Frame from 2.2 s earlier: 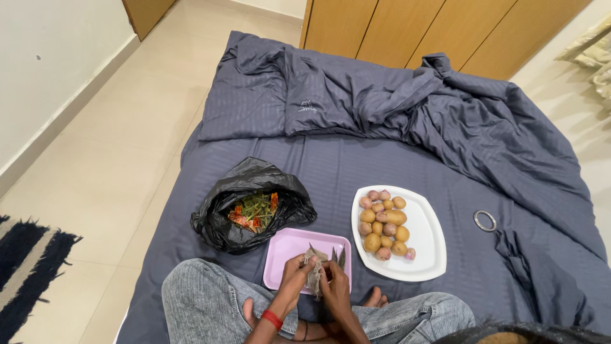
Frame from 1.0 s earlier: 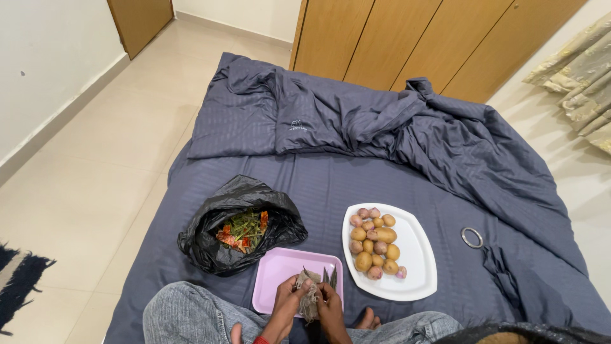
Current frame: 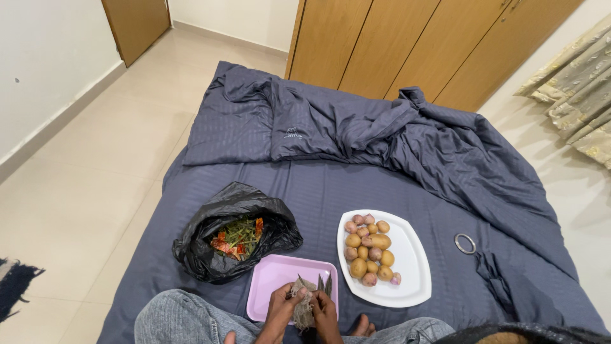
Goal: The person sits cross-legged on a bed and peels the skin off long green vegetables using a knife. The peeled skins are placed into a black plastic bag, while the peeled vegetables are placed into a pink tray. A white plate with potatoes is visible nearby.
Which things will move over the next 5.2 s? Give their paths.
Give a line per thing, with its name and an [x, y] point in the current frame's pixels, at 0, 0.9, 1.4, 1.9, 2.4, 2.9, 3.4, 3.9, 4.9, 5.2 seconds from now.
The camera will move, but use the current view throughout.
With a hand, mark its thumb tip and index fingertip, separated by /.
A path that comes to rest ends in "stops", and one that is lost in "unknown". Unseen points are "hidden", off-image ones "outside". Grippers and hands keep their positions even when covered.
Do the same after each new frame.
grey-brown cloth: [304, 302] [304, 294] [305, 293] [300, 288] [299, 289] [299, 287] [299, 286] [302, 291] [305, 292] [301, 288]
left hand: [305, 289]/[307, 289] [307, 284]/[310, 286] [307, 283]/[311, 283] [298, 275]/[303, 275] [298, 276]/[303, 276] [301, 278]/[306, 277] [299, 277]/[304, 278] [305, 280]/[309, 285] [305, 281]/[310, 282] [301, 277]/[306, 278]

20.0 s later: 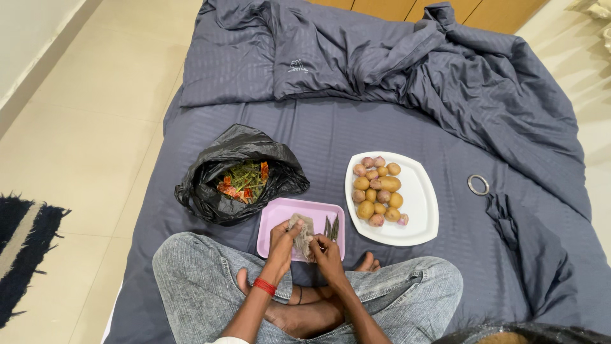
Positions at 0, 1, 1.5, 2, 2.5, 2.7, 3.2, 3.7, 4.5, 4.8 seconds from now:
grey-brown cloth: [303, 235] [309, 239] [307, 240] [308, 241] [301, 231] [288, 220] [282, 228] stops
left hand: [301, 221]/[307, 223] [311, 228]/[315, 229] [310, 229]/[315, 233] [311, 229]/[316, 231] [298, 219]/[305, 219] [285, 210]/[289, 208] [283, 218]/[285, 219] stops
right hand: [311, 241]/[309, 246] [316, 237]/[311, 242] [314, 237]/[311, 246] [316, 235]/[313, 245] [309, 239]/[308, 249] [313, 238]/[309, 247] [324, 236]/[325, 243] [321, 235]/[327, 248] [317, 242]/[313, 229] [323, 243]/[320, 230]

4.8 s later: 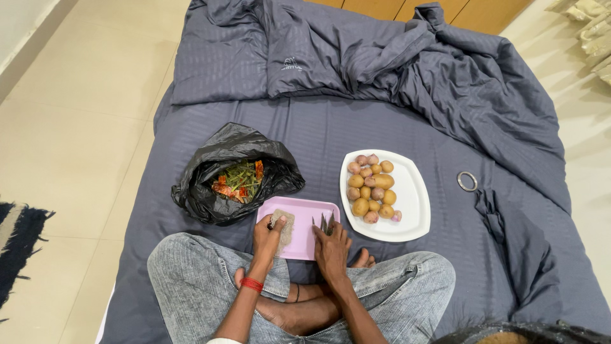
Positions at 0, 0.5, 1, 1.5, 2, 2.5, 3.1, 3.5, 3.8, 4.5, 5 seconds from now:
grey-brown cloth: [284, 227] [284, 227] [284, 227] [284, 227] [286, 228] [288, 227] [273, 219] [270, 221] [272, 222] [264, 229] [265, 228]
left hand: [285, 219]/[285, 218] [285, 218]/[285, 219] [284, 218]/[284, 218] [285, 218]/[284, 219] [286, 218]/[286, 219] [279, 211]/[289, 211] [262, 213]/[263, 214] [262, 211]/[259, 216] [262, 211]/[260, 216] [258, 215]/[261, 215] [258, 214]/[262, 211]
right hand: [320, 240]/[316, 227] [319, 239]/[321, 225] [323, 235]/[325, 224] [337, 236]/[337, 223] [335, 231]/[338, 221] [299, 218]/[298, 215] [258, 184]/[252, 183] [242, 185]/[233, 178] [239, 184]/[233, 179] [230, 178]/[226, 172] [230, 172]/[225, 168]

